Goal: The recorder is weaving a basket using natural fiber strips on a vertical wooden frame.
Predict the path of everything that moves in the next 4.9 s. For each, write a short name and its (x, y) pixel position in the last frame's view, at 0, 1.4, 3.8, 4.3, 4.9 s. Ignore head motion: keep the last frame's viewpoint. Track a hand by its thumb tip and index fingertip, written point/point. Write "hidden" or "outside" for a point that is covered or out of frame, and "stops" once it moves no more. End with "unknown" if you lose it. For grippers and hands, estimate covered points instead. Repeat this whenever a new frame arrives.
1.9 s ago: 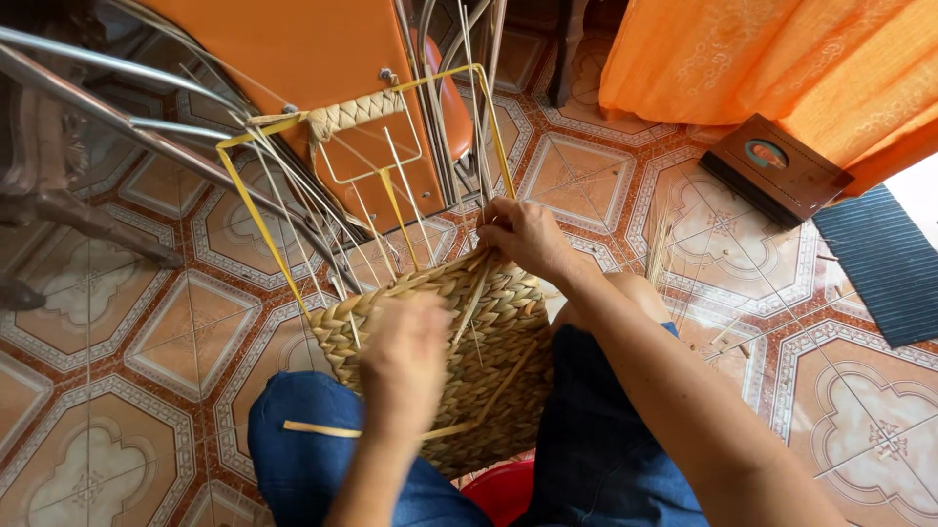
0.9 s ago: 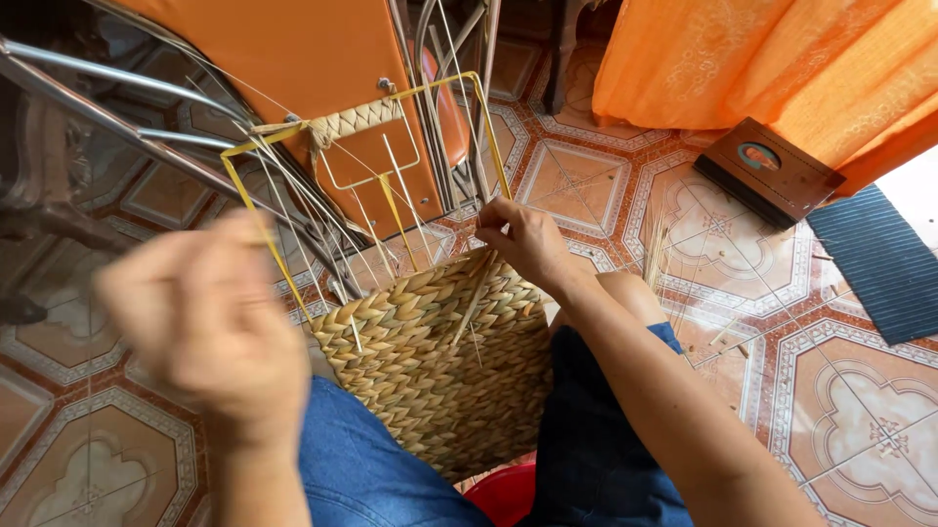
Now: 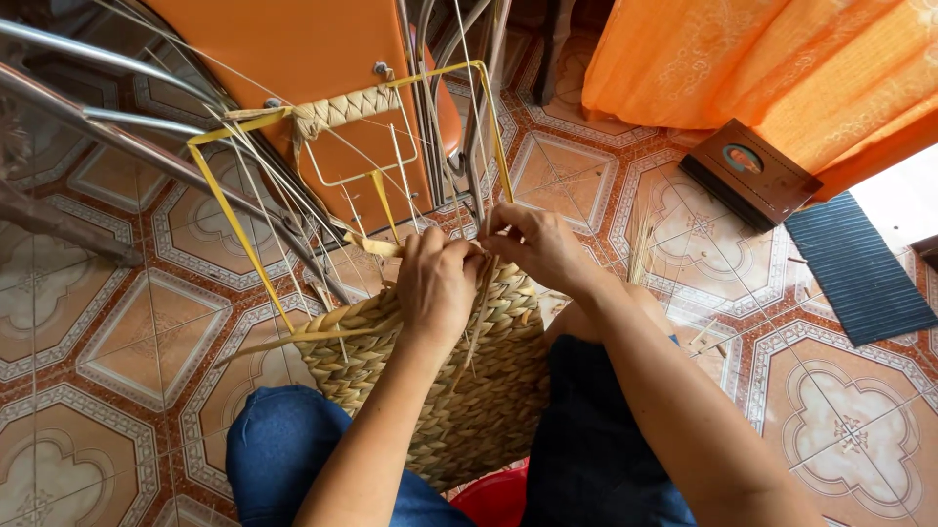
woven basket on yellow frame: (407, 315) (410, 319) (425, 337) (419, 324) (405, 314)
dried fiber strip: (378, 247) (415, 219) (432, 310) (431, 301) (446, 293)
left hand: (475, 260)/(465, 254) (453, 247)/(451, 228) unknown
right hand: (484, 245)/(487, 241) (473, 244)/(476, 235) (470, 251)/(471, 242) (468, 243)/(469, 232) (480, 270)/(480, 258)

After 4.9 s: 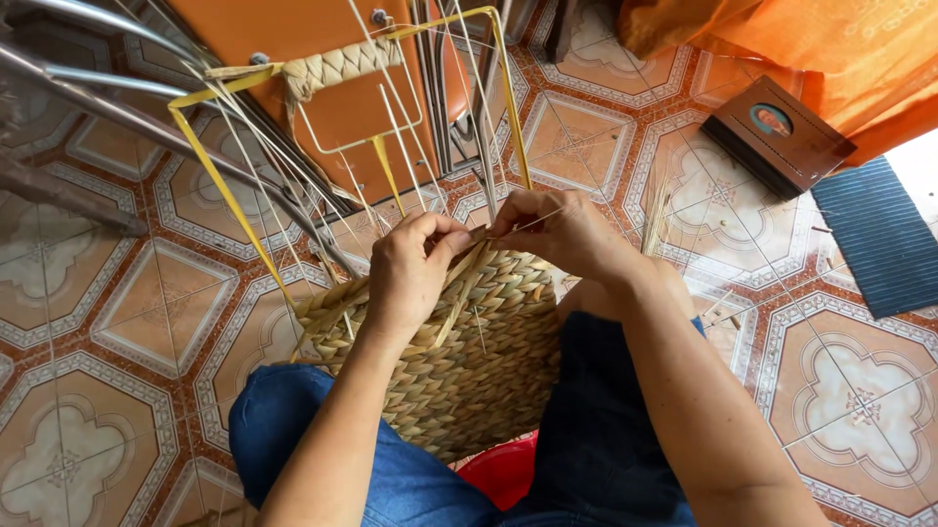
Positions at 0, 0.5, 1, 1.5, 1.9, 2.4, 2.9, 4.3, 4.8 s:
long pale fiber strip: (352, 297) (343, 295) (328, 302) (346, 279) (288, 215) (219, 202) (317, 322) (352, 224) (398, 264)
left hand: (464, 234)/(457, 229) (462, 240)/(451, 229) (443, 252)/(430, 232) (438, 228)/(444, 222) (357, 196)/(385, 197) (413, 242)/(408, 236) (422, 262)/(412, 254) (390, 213)/(406, 227) (404, 266)/(387, 245)
right hand: (498, 244)/(498, 232) (476, 225)/(475, 215) (465, 220)/(461, 202) (457, 219)/(456, 207) (457, 220)/(458, 216) (450, 223)/(452, 213) (444, 235)/(437, 215) (440, 233)/(442, 226) (426, 245)/(418, 238)

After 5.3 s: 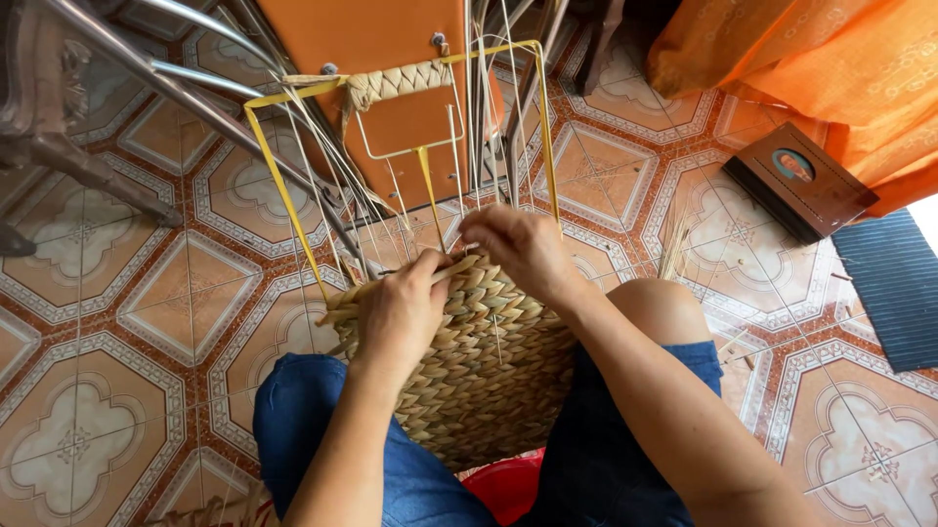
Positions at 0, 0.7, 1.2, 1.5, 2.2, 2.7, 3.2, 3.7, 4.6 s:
long pale fiber strip: (447, 272) (357, 215) (339, 163) (464, 105) (433, 168) (292, 305) (289, 307) (358, 266) (300, 361)
left hand: (447, 277)/(439, 269) (447, 274)/(440, 263) (428, 237)/(424, 209) (437, 234)/(433, 237) (406, 254)/(405, 250) (200, 321)/(174, 315) (423, 280)/(412, 261) (394, 273)/(374, 259) (401, 268)/(392, 242)
right hand: (468, 238)/(467, 226) (463, 242)/(467, 228) (455, 236)/(457, 236) (460, 240)/(455, 238) (462, 240)/(451, 218) (463, 234)/(453, 217) (449, 250)/(437, 227) (424, 264)/(423, 246) (427, 256)/(427, 253)

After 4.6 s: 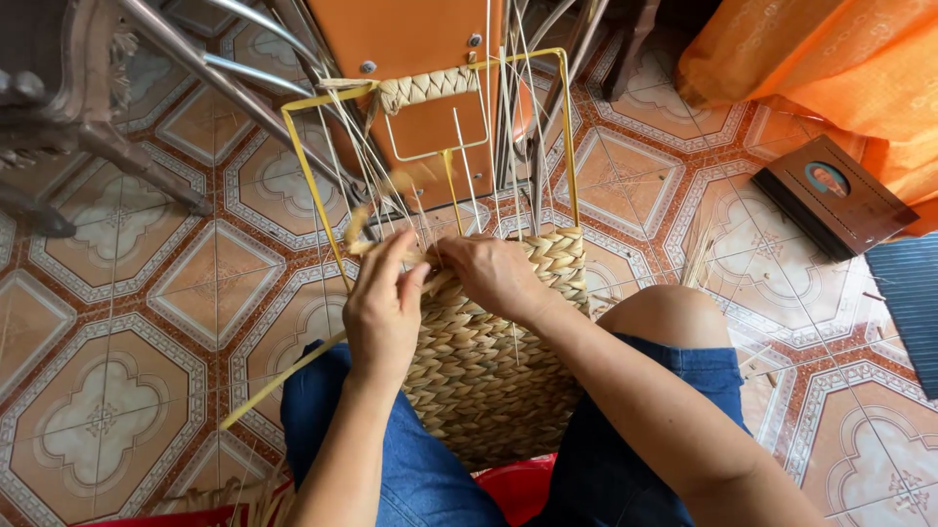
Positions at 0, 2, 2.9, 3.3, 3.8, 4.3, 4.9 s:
long pale fiber strip: (322, 350) (341, 354) (341, 351) (336, 357) (349, 346) stops
thin tapered fiber strip: hidden hidden hidden (170, 475) (264, 399) (407, 300) (349, 296)
left hand: (424, 263)/(416, 237) (232, 508)/(248, 502) unknown
right hand: (449, 253)/(448, 250) (455, 247)/(447, 234) (452, 245)/(442, 232) (452, 249)/(443, 236) (456, 235)/(450, 214) (443, 252)/(433, 252) (451, 239)/(447, 238)

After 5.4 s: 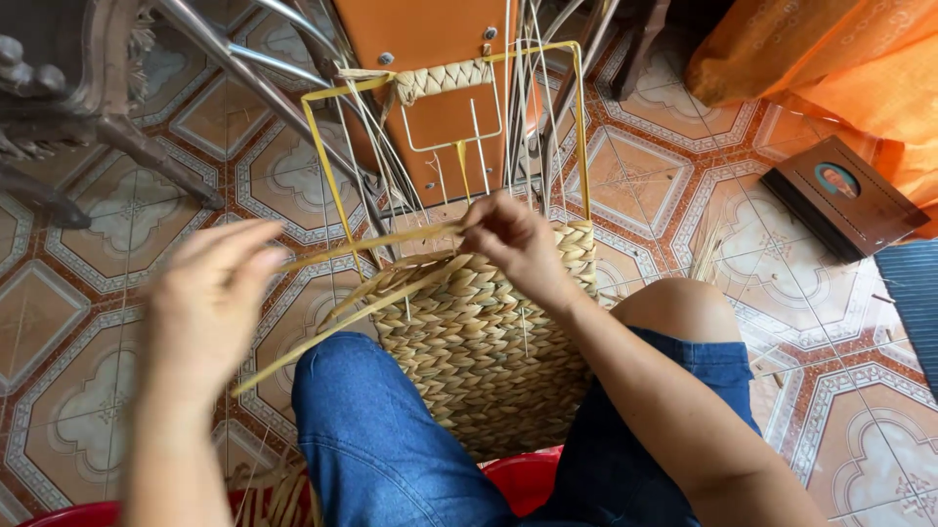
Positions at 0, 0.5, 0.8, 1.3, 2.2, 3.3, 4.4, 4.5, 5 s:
long pale fiber strip: (352, 318) (311, 345) (314, 339) (321, 337) (318, 301) (318, 199) (286, 296) (390, 262) (287, 275)
thin tapered fiber strip: (366, 244) (431, 251) (442, 264) (358, 313) (428, 257) (423, 286) (405, 270) (392, 303) (396, 263)
left hand: (288, 266)/(281, 234) (430, 251)/(430, 241) (442, 250)/(434, 245) (451, 258)/(441, 250) (430, 256)/(417, 248) (407, 253)/(400, 237) (407, 274)/(403, 268) (398, 269)/(385, 260) (429, 268)/(416, 256)
right hand: (474, 227)/(472, 226) (463, 237)/(459, 223) (472, 256)/(477, 249) (463, 252)/(469, 248) (442, 261)/(433, 243) (438, 249)/(432, 244) (428, 251)/(423, 238) (419, 262)/(415, 248) (425, 254)/(418, 238)

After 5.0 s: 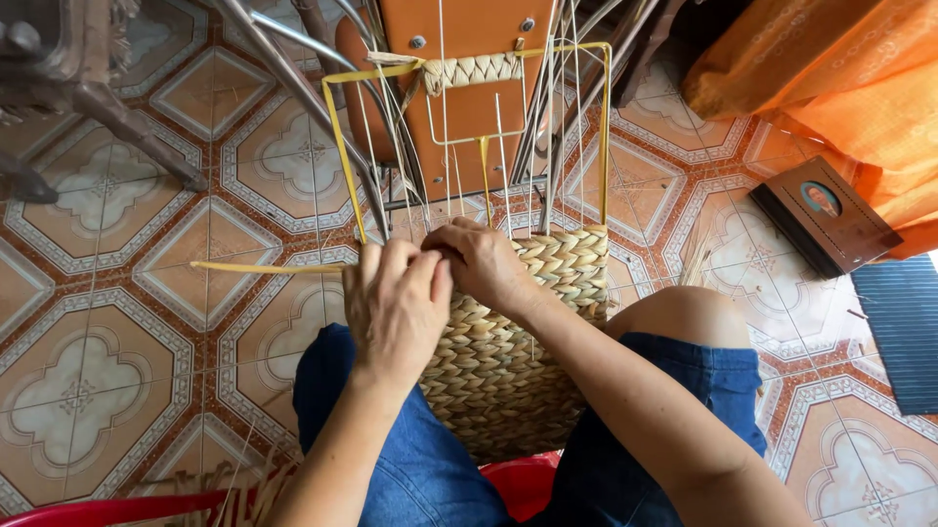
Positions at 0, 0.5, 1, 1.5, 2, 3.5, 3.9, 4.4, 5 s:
long pale fiber strip: (300, 269) (311, 246) (324, 262) (288, 321) (296, 307) (295, 250) (280, 298) (403, 273) (340, 267)
thin tapered fiber strip: (409, 261) (412, 224) (346, 253) (401, 280) (417, 261) (403, 281) (395, 276) (410, 273) (348, 300)
left hand: (449, 268)/(436, 255) (423, 236)/(425, 232) (390, 230)/(415, 231) (388, 270)/(373, 270) (400, 269)/(393, 258) (397, 263)/(387, 239) (378, 282)/(366, 275) (387, 286)/(376, 279) (327, 269)/(315, 256)
right hand: (439, 253)/(433, 237) (448, 240)/(445, 233) (444, 232)/(443, 230) (433, 247)/(435, 240) (425, 257)/(420, 241) (412, 263)/(414, 255) (413, 250)/(414, 241) (430, 225)/(427, 215) (384, 269)/(392, 257)

